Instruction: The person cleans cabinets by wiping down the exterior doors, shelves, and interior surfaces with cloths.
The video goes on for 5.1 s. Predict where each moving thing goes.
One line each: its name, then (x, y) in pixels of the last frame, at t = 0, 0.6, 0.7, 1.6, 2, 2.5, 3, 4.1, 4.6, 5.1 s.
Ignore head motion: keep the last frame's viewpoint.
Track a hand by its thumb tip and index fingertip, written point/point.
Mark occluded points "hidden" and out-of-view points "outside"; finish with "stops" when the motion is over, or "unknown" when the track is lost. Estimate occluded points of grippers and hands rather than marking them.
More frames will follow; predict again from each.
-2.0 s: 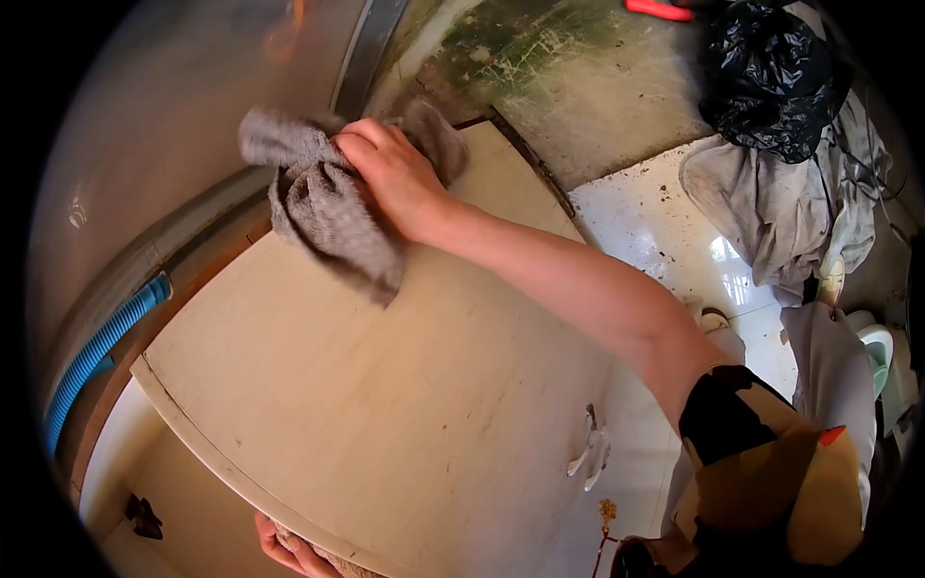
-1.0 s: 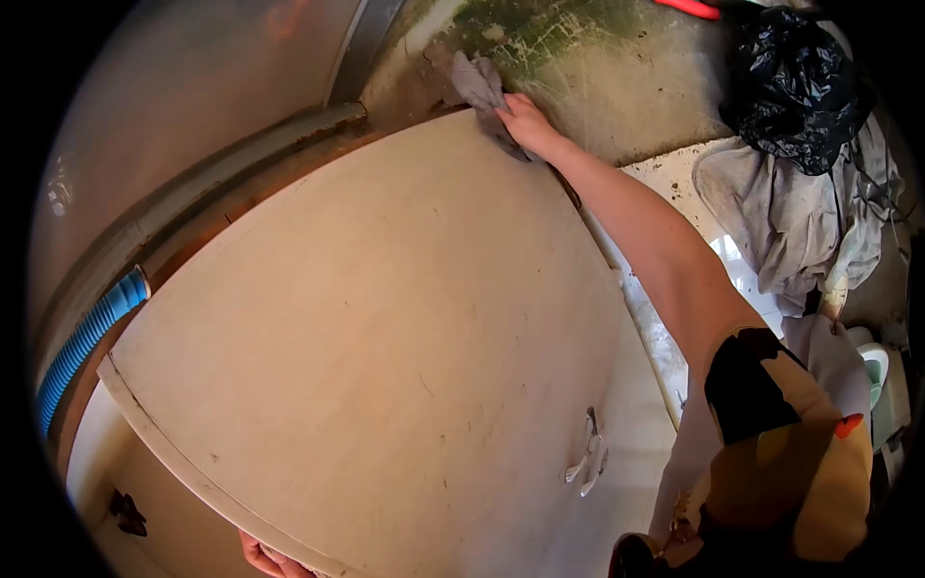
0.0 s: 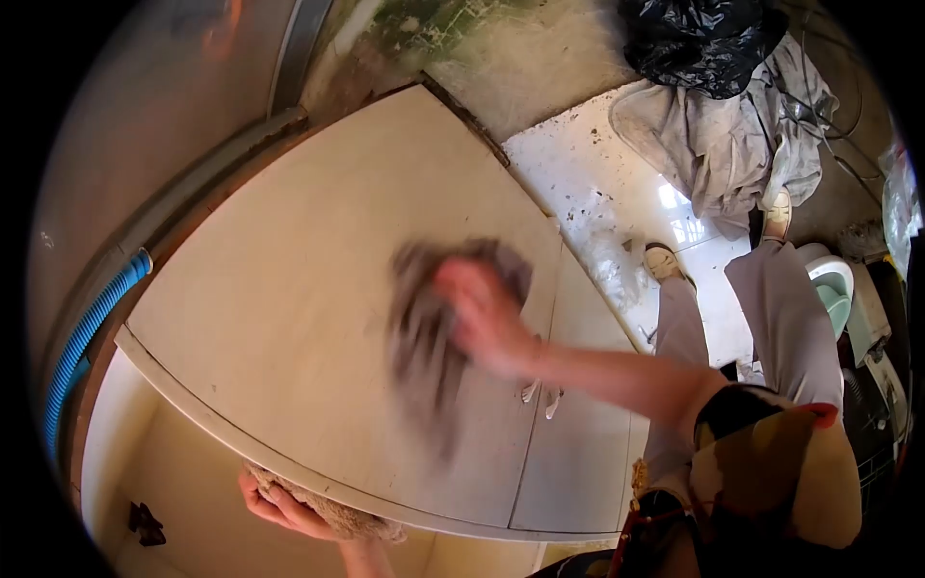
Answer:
grey cloth: (441, 318) (384, 349) (349, 381) (525, 259) (524, 280) (551, 306) (551, 275) (482, 136) (541, 202) (382, 93)
beige fluffy cloth: (330, 510) (326, 500) (329, 506) (333, 500) (335, 506) (338, 511) (332, 514) (341, 533) (340, 522) (339, 520)
right hand: (455, 327)/(442, 285) (405, 415)/(385, 385) (389, 414)/(371, 375) (514, 275)/(509, 258) (523, 289)/(526, 262) (545, 337)/(551, 309) (550, 297)/(556, 278) (475, 150)/(471, 141) (533, 207)/(531, 192) (385, 107)/(382, 95)

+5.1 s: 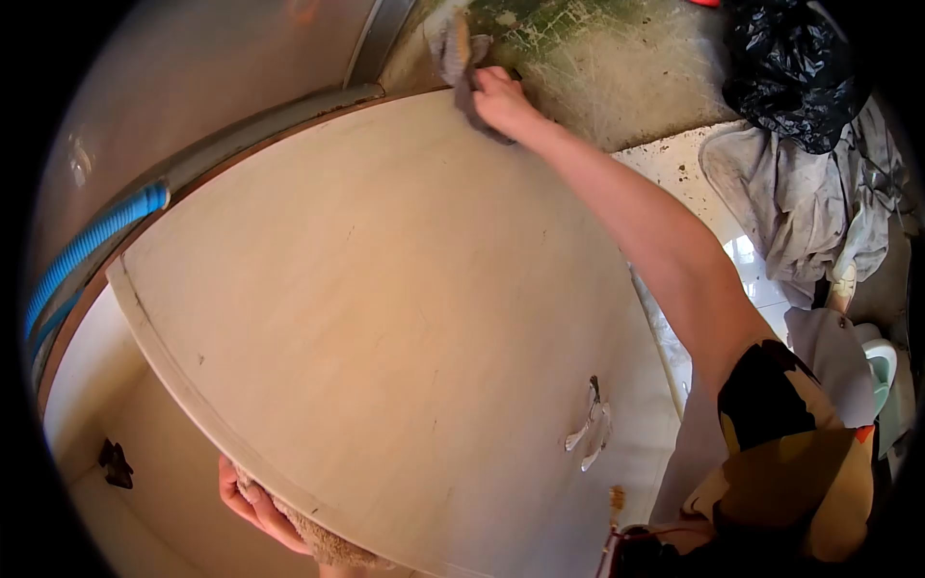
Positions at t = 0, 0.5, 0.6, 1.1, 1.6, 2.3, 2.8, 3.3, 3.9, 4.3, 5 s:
grey cloth: (471, 79) (497, 148) (559, 166) (545, 256) (594, 301) (605, 302) (616, 308) (599, 436) (554, 510) (553, 469) (518, 492)
beige fluffy cloth: (325, 539) (319, 526) (320, 529) (320, 525) (321, 527) (321, 517) (320, 512) (328, 509) stops
left hand: (242, 492)/(231, 460) (244, 495)/(237, 461) (246, 493)/(236, 460) (242, 495)/(237, 457) (242, 491)/(234, 456) (250, 486)/(240, 454) (251, 479)/(240, 455) (247, 481)/(238, 459) (255, 480)/(239, 457) stops
right hand: (473, 95)/(471, 82) (514, 165)/(509, 135) (564, 185)/(564, 163) (560, 291)/(559, 255) (586, 341)/(592, 309) (606, 327)/(618, 297) (614, 350)/(625, 327) (595, 454)/(605, 439) (554, 544)/(565, 524) (553, 498)/(572, 477) (520, 523)/(536, 507)

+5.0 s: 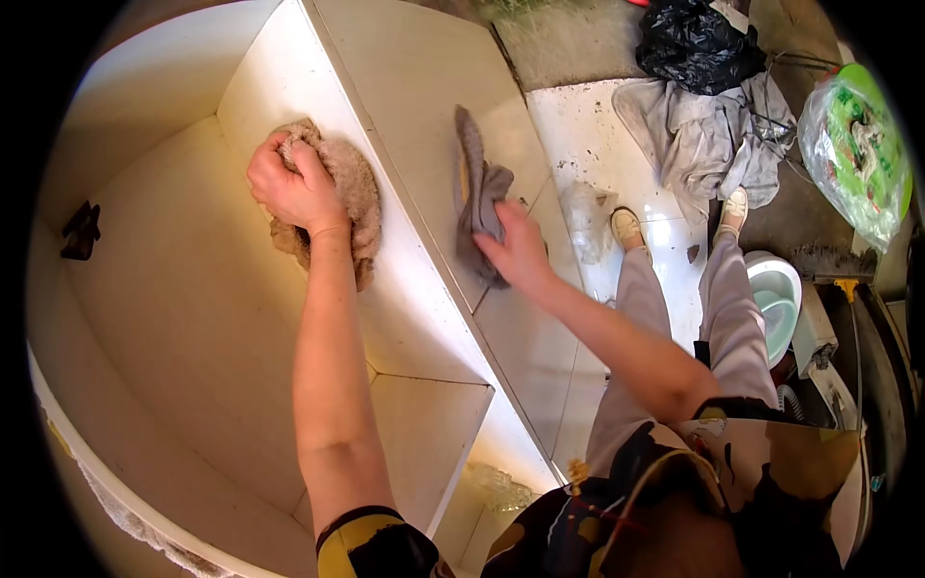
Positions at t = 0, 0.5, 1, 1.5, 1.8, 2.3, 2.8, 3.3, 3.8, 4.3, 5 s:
grey cloth: (480, 205) (519, 288) (540, 285) (550, 272) (530, 225) (539, 245) (523, 213) (627, 157) (713, 37) hidden outside
beige fluffy cloth: (332, 199) (336, 200) (333, 200) (333, 201) (337, 201) (331, 197) (329, 195) (322, 195) (319, 196) (318, 197) (314, 207)
white cabinet door with metal handle: (431, 123) (431, 123) (431, 123) (431, 123) (431, 123) (431, 123) (431, 123) (498, 86) (542, 24) outside outside
right hand: (479, 243)/(492, 225) (516, 311)/(524, 298) (532, 284)/(528, 270) (553, 263)/(545, 254) (519, 234)/(534, 230) (537, 249)/(539, 241) (526, 236)/(527, 213) (640, 179)/(625, 151) (717, 65)/(681, 46) unknown

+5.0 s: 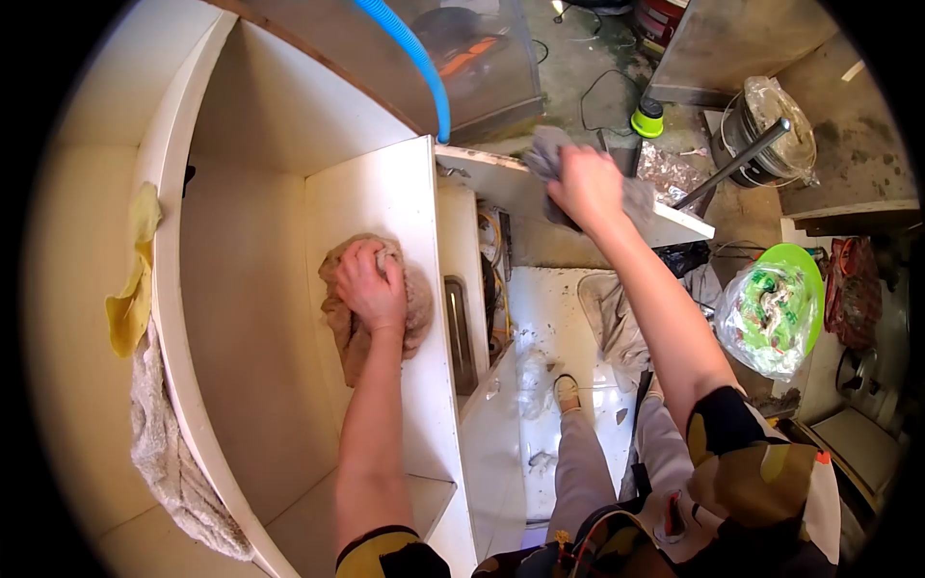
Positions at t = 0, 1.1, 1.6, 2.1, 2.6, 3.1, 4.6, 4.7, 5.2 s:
grey cloth: (571, 181) (588, 174) (521, 160) (689, 196) (500, 160) hidden (476, 414) (478, 416) (485, 380)
right hand: (562, 183)/(570, 166) (582, 177)/(583, 166) (526, 165)/(527, 158) (685, 196)/(693, 183) (467, 145)/(471, 140) (586, 145)/(585, 132) (455, 410)/(455, 398) (459, 407)/(457, 397) (478, 388)/(480, 377)

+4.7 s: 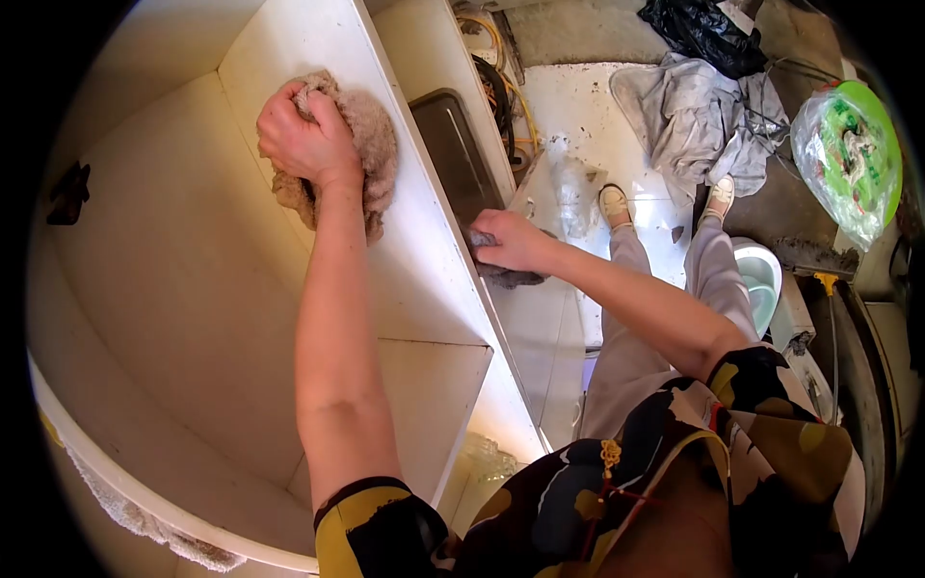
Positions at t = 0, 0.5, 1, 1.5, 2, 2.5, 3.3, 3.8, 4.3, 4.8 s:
grey cloth: (503, 260) (509, 208) (527, 173) (529, 177) (537, 148) (526, 170) (525, 169) (530, 151) (514, 162) (526, 158)
beige fluffy cloth: (347, 153) (346, 151) (348, 152) (340, 150) (346, 154) (330, 169) (328, 169) (319, 176) (334, 165) (324, 172)
left hand: (315, 94)/(303, 86) (315, 91)/(301, 85) (313, 93)/(298, 88) (301, 103)/(289, 94) (321, 110)/(307, 88) (296, 125)/(282, 100) (288, 119)/(278, 100) (293, 119)/(274, 102) (297, 107)/(294, 93) (290, 113)/(280, 100)
right hand: (476, 253)/(472, 239) (500, 219)/(501, 205) (516, 180)/(529, 173) (522, 179)/(531, 173) (536, 153)/(537, 151) (525, 181)/(527, 172) (524, 184)/(524, 178) (536, 155)/(541, 148) (527, 176)/(526, 170) (529, 173)/(529, 167)

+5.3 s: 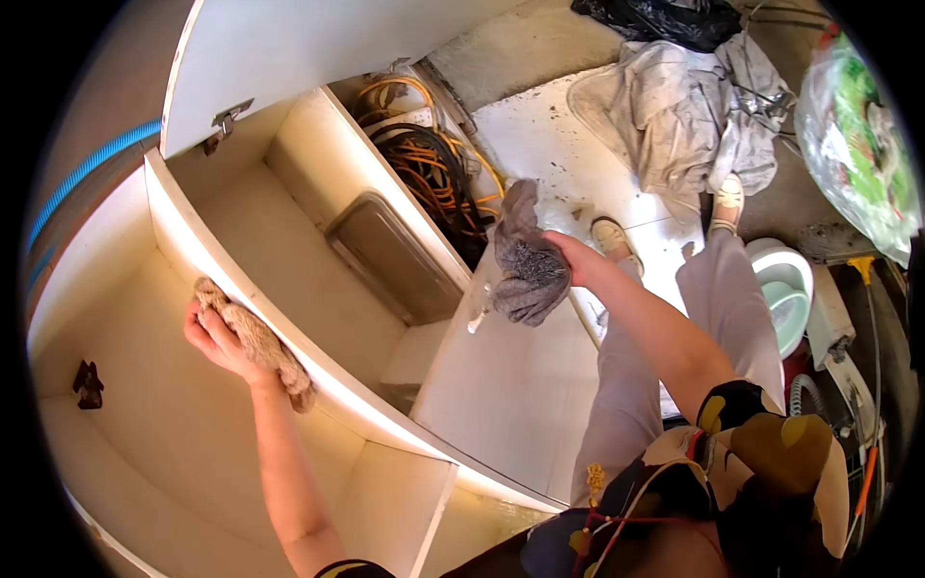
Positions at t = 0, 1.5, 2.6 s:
grey cloth: (528, 260) (438, 384) (499, 310)
right hand: (536, 233)/(518, 244) (435, 403)/(442, 376) (488, 324)/(501, 305)

